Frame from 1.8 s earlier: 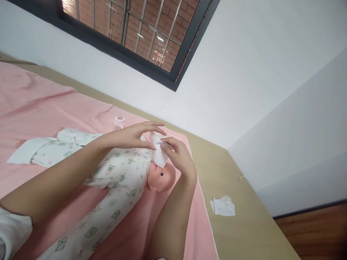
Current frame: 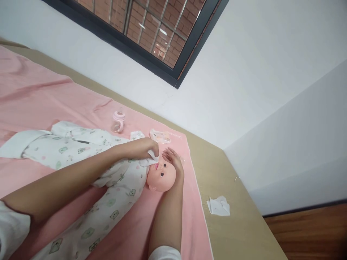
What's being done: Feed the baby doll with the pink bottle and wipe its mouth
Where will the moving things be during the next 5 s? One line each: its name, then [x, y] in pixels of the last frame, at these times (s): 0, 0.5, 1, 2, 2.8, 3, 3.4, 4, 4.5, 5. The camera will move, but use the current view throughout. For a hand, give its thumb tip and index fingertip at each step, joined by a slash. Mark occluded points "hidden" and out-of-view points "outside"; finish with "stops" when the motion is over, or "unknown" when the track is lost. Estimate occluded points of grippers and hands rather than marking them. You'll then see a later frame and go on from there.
white folded tissue: [151, 158] [149, 160] [150, 162] [155, 159] [155, 164] [153, 166] [155, 154] [153, 157] [152, 161] [154, 165]
left hand: [150, 155]/[157, 159] [145, 155]/[154, 161] [146, 158]/[154, 165] [150, 153]/[159, 161] [148, 157]/[160, 167] [146, 159]/[157, 170] [146, 150]/[156, 158] [143, 152]/[154, 160] [142, 157]/[153, 167] [144, 160]/[155, 170]

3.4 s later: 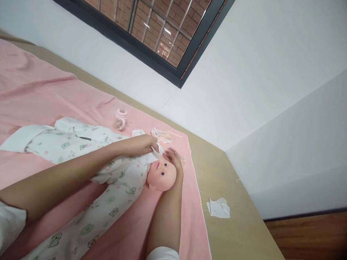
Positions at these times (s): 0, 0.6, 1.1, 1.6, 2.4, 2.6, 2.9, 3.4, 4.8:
white folded tissue: [156, 153] [154, 156] [153, 160] [154, 164] [159, 159] [158, 161] [158, 161] [158, 147] [160, 125]
left hand: [148, 149]/[156, 157] [144, 151]/[155, 159] [143, 155]/[154, 166] [145, 158]/[155, 169] [146, 154]/[157, 164] [145, 155]/[157, 166] [144, 155]/[155, 168] [145, 148]/[154, 156] [107, 104]/[113, 103]

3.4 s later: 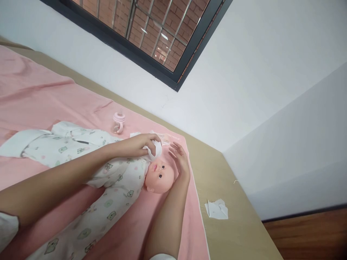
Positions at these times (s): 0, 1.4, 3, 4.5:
white folded tissue: [155, 149] [149, 123] [152, 132] [152, 132]
left hand: [142, 151]/[152, 159] [105, 108]/[111, 107] [121, 123]/[122, 115] [115, 130]/[124, 123]
right hand: [173, 149]/[173, 143] [166, 127]/[164, 124] [177, 162]/[187, 158] [177, 163]/[186, 158]

